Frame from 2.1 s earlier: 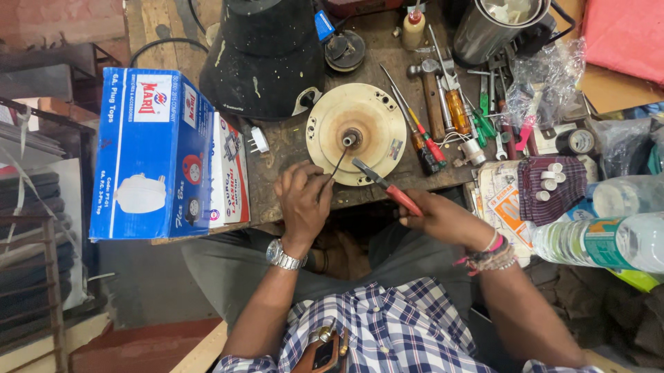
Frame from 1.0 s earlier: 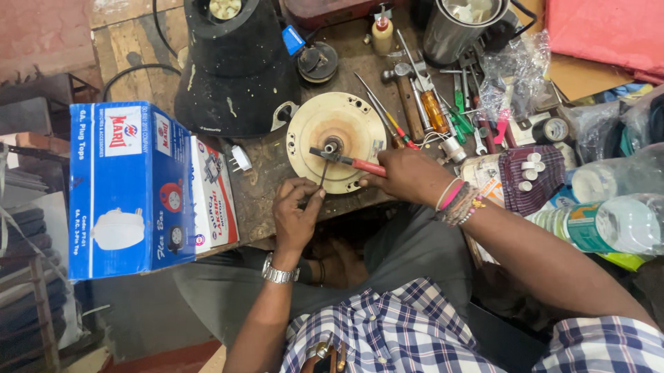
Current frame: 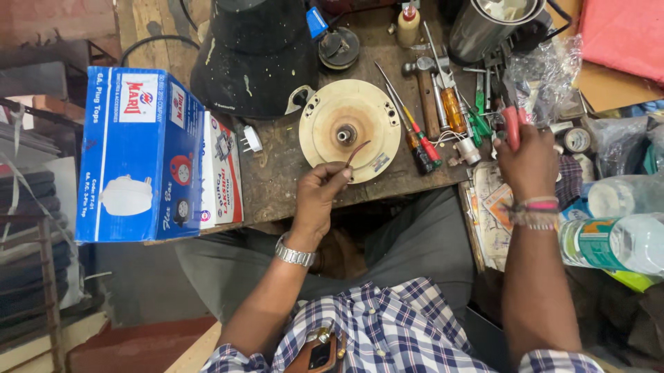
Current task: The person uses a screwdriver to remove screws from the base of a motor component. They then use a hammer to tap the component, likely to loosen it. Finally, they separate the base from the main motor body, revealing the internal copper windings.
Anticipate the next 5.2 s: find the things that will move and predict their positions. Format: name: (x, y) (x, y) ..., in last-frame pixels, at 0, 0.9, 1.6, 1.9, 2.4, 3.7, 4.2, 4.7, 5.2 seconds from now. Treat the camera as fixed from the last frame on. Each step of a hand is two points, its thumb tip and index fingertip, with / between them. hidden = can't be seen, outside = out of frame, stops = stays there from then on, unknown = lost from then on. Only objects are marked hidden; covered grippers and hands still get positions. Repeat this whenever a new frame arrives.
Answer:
short piece of wire: (355, 152) (279, 151) (275, 148) stops
cream round motor cover: (350, 131) (350, 131) (356, 129) (362, 126) (364, 125) (401, 108) (408, 116) (400, 128) (391, 140)
fan motor body with copper windings: (345, 135) (345, 135) (350, 135) (369, 128) (376, 124) (378, 121) (387, 128) (382, 137) (378, 144)
left hand: (350, 172)/(350, 167) (279, 171)/(274, 167) (314, 164)/(296, 147) (312, 142)/(297, 126) (319, 131)/(315, 112) (420, 111)/(417, 38) (436, 69)/(432, 41) (429, 67)/(427, 47) (419, 76)/(415, 54)
right hand: (495, 142)/(516, 132) (399, 210)/(398, 202) (350, 144)/(348, 125) (371, 132)/(369, 119) (369, 124)/(370, 116) (436, 102)/(424, 100) (446, 143)/(452, 130) (417, 128)/(424, 100) (404, 107)/(409, 95)

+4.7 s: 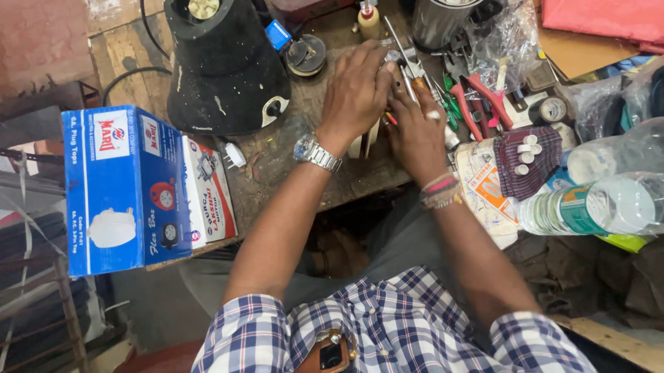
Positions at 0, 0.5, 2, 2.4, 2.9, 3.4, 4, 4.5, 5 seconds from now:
cream round motor cover: (371, 130) (364, 143) (346, 118) (346, 117) (343, 117) (341, 120) stops
fan motor body with copper windings: (355, 141) (352, 149) (329, 132) (329, 130) (326, 129) (325, 133) stops
wooden-handled hammer: (397, 79) (397, 79) (399, 74) (400, 69) (412, 76) (422, 129) (419, 128) (495, 125) (482, 109)
left hand: (388, 67)/(384, 48) (379, 78)/(372, 57) (338, 58)/(337, 52) (344, 56)/(339, 58) (342, 56)/(337, 54) (340, 57)/(336, 55) (337, 56)/(335, 57) (331, 57)/(333, 55) (329, 58)/(331, 54)
right hand: (391, 126)/(393, 99) (377, 107)/(379, 95) (405, 96)/(411, 89) (405, 92)/(403, 73) (416, 95)/(422, 75) (418, 148)/(417, 143) (422, 147)/(420, 136) (466, 131)/(479, 121) (466, 137)/(473, 120)

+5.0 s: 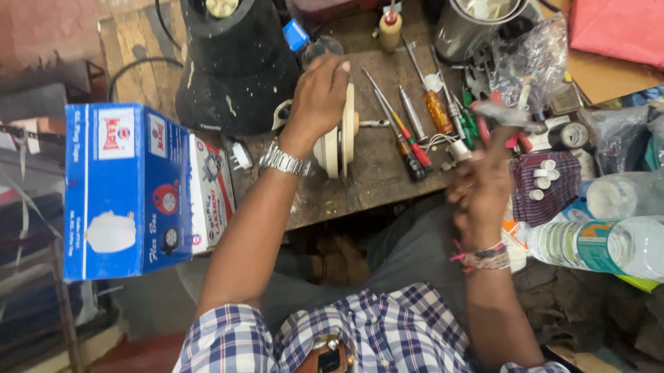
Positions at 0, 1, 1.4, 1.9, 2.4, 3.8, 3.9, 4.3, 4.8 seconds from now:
wooden-handled hammer: (498, 135) (411, 157) (528, 145) (501, 128) (423, 149) (462, 142) (494, 141) (422, 142) (449, 110)
left hand: (343, 69)/(345, 64) (337, 71)/(339, 65) (340, 72)/(341, 65) (338, 72)/(335, 66) (332, 68)/(330, 65) (324, 71)/(330, 66) (325, 71)/(331, 67) (327, 73)/(332, 70) (327, 78)/(330, 72)
right hand: (479, 158)/(487, 141) (403, 179)/(405, 167) (507, 148)/(507, 150) (481, 148)/(480, 151) (416, 171)/(416, 157) (446, 160)/(449, 153) (473, 157)/(478, 147) (410, 171)/(414, 152) (452, 137)/(457, 108)

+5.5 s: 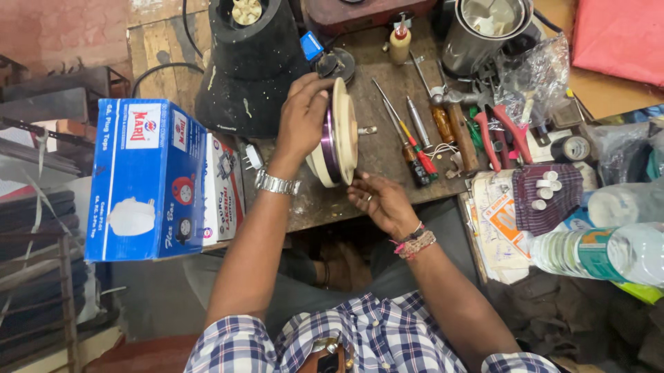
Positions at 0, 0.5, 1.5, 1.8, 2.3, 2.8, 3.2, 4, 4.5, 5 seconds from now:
cream round motor cover: (344, 131) (332, 142) (337, 162) (369, 144) (372, 141) (372, 139) (381, 125) (301, 74) (240, 34) (240, 34)
fan motor body with copper windings: (324, 143) (310, 175) (327, 209) (355, 186) (370, 170) (378, 154) (378, 154) (378, 154) (378, 154) (361, 154)
left hand: (322, 93)/(331, 82) (297, 123)/(305, 104) (285, 166)/(288, 146) (311, 141)/(320, 124) (335, 137)/(330, 122) (333, 139)/(330, 124) (337, 119)/(336, 102) outside (298, 77)/(293, 55) (314, 158)/(301, 143)
right hand: (367, 175)/(359, 176) (357, 178)/(351, 182) (371, 190)/(376, 187) (403, 174)/(404, 169) (409, 165)/(411, 158) (418, 151)/(417, 142) (429, 143)/(427, 126) (410, 188)/(436, 147) (414, 201)/(422, 175) (392, 180)/(409, 157)

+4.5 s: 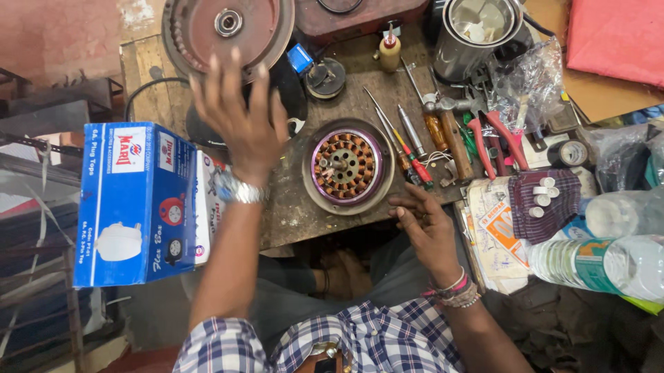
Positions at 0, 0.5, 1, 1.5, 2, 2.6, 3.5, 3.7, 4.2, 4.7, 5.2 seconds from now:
fan motor body with copper windings: (348, 166) (335, 172) (334, 177) (332, 182) stops
left hand: (274, 93)/(265, 73) (300, 169)/(286, 155) (302, 170)/(299, 156) (321, 181)/(297, 152) (312, 179)/(300, 152) (330, 188)/(299, 151) (338, 192)/(297, 152) (324, 186)/(298, 151) (333, 190)/(298, 151) (328, 182)/(299, 150) (330, 191)/(298, 151)
right hand: (400, 211)/(408, 183) (379, 189)/(395, 165) (391, 166)/(397, 147) (397, 168)/(399, 153) (397, 170)/(395, 158) stops

